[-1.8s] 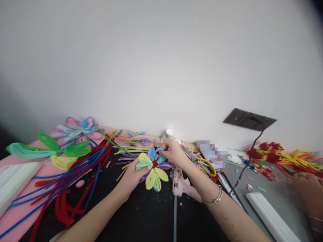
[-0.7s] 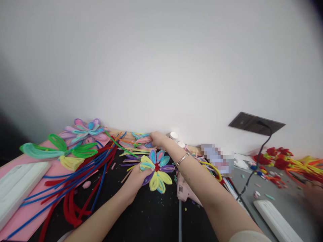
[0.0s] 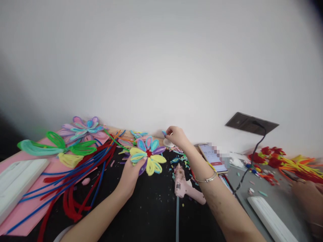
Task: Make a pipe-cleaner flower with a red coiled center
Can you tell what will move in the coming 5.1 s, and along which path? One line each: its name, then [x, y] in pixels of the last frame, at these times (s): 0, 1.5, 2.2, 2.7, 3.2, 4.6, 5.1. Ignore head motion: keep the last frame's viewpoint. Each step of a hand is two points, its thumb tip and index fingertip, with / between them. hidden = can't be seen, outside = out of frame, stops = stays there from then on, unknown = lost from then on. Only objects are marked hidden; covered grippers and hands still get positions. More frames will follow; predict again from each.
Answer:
multicolored pipe-cleaner flower with red center: [148, 155] [158, 169] [158, 170] [158, 171] [159, 172] hidden hidden
pink hot glue gun: [184, 187] hidden [183, 171] [184, 170] [185, 168] [183, 184] [187, 185]
blue and purple pipe-cleaner petal: [165, 134] hidden hidden hidden hidden [156, 165] [154, 164]
left hand: [148, 157]/[146, 155] [157, 169]/[156, 167] [157, 170]/[157, 168] stops

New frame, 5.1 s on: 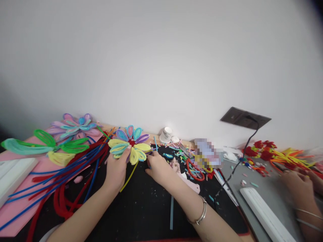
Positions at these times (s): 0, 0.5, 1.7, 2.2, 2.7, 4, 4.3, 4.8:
multicolored pipe-cleaner flower with red center: hidden hidden [149, 158] [150, 159] [150, 159] [154, 166] [157, 164] [157, 165]
blue and purple pipe-cleaner petal: [149, 160] [175, 164] [153, 147] [153, 147] [152, 148] [154, 153] [158, 153] [158, 152]
right hand: [149, 169]/[147, 164] [184, 162]/[176, 159] [161, 144]/[158, 147] [159, 142]/[156, 143] [157, 144]/[156, 143] [161, 150]/[162, 149] [164, 150]/[165, 149] [163, 151]/[162, 148]

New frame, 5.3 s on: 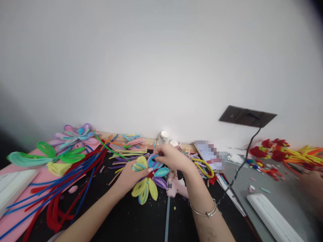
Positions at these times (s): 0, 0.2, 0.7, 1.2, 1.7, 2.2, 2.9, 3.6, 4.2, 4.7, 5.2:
multicolored pipe-cleaner flower with red center: [150, 175] [151, 176] [150, 176] [150, 176] [146, 169] [145, 165] [144, 163] [150, 167] stops
pink hot glue gun: [176, 187] [176, 187] [176, 187] [176, 187] [176, 187] [176, 186] [185, 165] [174, 166] [175, 166] [175, 166] [177, 164]
blue and purple pipe-cleaner petal: [153, 161] [153, 162] [153, 162] [152, 162] [148, 156] [144, 153] [143, 151] [150, 155] stops
left hand: [154, 168]/[148, 169] [153, 169]/[148, 169] [153, 169]/[148, 169] [152, 167]/[149, 167] [148, 163]/[146, 162] [145, 160]/[144, 158] [146, 164]/[142, 161] [150, 168]/[149, 163] stops
right hand: [157, 159]/[155, 161] [158, 158]/[155, 161] [157, 158]/[145, 156] [157, 153]/[152, 152] [184, 155]/[187, 160] [185, 190]/[181, 180] [182, 173]/[181, 175] [168, 173]/[172, 189] [168, 172]/[169, 182] [168, 172]/[172, 189] [170, 170]/[174, 186]

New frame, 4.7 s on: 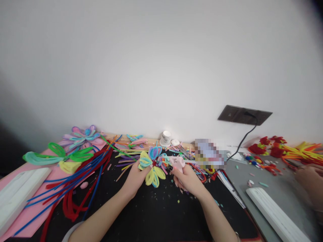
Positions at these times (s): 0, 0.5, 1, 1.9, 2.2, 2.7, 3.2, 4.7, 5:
multicolored pipe-cleaner flower with red center: [153, 164] [154, 165] [154, 165] [154, 165] [154, 166] [155, 166] [155, 166] hidden [99, 139]
pink hot glue gun: [177, 163] [179, 161] [179, 161] [182, 159] [180, 161] [181, 161] [185, 158] [178, 180] [178, 180]
blue and purple pipe-cleaner petal: [153, 153] [154, 154] [154, 154] [154, 154] [155, 155] [155, 155] [155, 156] hidden [84, 131]
teal and pink pipe-cleaner petal: hidden hidden hidden hidden hidden hidden hidden [138, 141] [130, 138]
right hand: [171, 168]/[176, 183] [173, 166]/[177, 180] [173, 166]/[173, 174] [176, 162]/[176, 171] [174, 165]/[174, 174] [175, 164]/[174, 173] [178, 161]/[178, 169] [143, 135]/[138, 134] [129, 135]/[130, 133]

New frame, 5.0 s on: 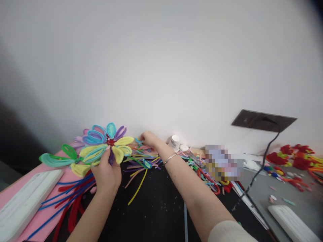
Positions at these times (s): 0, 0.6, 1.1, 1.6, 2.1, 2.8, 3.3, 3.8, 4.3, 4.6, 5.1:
multicolored pipe-cleaner flower with red center: [110, 143] [139, 150] [163, 171] [165, 174] [165, 175] [166, 175] [167, 177] [166, 173] [161, 169] [164, 171] [168, 181]
blue and purple pipe-cleaner petal: [96, 136] [131, 140] [161, 158] [165, 161] [166, 162] [166, 161] [167, 163] [165, 160] [157, 156] [160, 158] [162, 168]
teal and pink pipe-cleaner petal: [138, 142] [173, 138] [188, 158] [174, 166] [173, 167] [175, 165] [176, 165] [174, 161] [167, 156] [171, 158] [171, 166]
left hand: [112, 146]/[105, 146] [139, 153]/[135, 151] [161, 169]/[160, 165] [164, 173]/[162, 170] [164, 173]/[163, 170] [164, 174]/[163, 170] [166, 175]/[164, 171] [163, 171]/[162, 167] [158, 165]/[156, 161] [161, 168]/[159, 161] [167, 174]/[166, 165]
right hand: [138, 139]/[138, 137] [172, 135]/[172, 136] [185, 159]/[187, 155] [178, 165]/[179, 163] [178, 165]/[178, 165] [176, 164]/[177, 160] [175, 165]/[176, 161] [176, 165]/[178, 168] [189, 150]/[187, 148] [176, 163]/[178, 162] [177, 168]/[178, 171]

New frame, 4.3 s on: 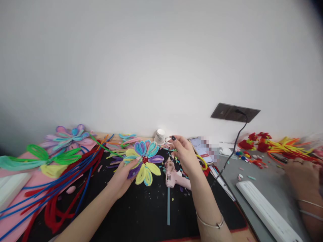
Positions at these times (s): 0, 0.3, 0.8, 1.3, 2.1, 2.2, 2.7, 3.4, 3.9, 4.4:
multicolored pipe-cleaner flower with red center: [144, 161] [147, 163] [150, 171] [149, 173] [149, 173] [148, 173] [146, 165] [149, 168] stops
pink hot glue gun: [174, 177] [174, 177] [174, 177] [174, 177] [174, 177] [174, 177] [174, 176] [174, 167] stops
blue and purple pipe-cleaner petal: [141, 149] [143, 150] [144, 160] [142, 161] [142, 160] [142, 160] [138, 155] [142, 158] stops
teal and pink pipe-cleaner petal: [151, 149] [153, 150] [154, 157] [151, 158] [152, 158] [152, 159] [147, 152] [151, 155] stops
left hand: [141, 158]/[140, 154] [144, 159]/[143, 154] [149, 164]/[149, 157] [149, 164]/[149, 161] [148, 164]/[149, 160] [148, 163]/[149, 160] [143, 159]/[143, 156] [147, 163]/[148, 159] stops
right hand: [170, 140]/[169, 139] [159, 154]/[161, 153] [159, 159]/[161, 161] [156, 160]/[159, 163] [156, 158]/[157, 157] [163, 156]/[163, 154] [185, 186]/[178, 171] [171, 175]/[175, 182] [170, 173]/[174, 183] [170, 172]/[174, 183]

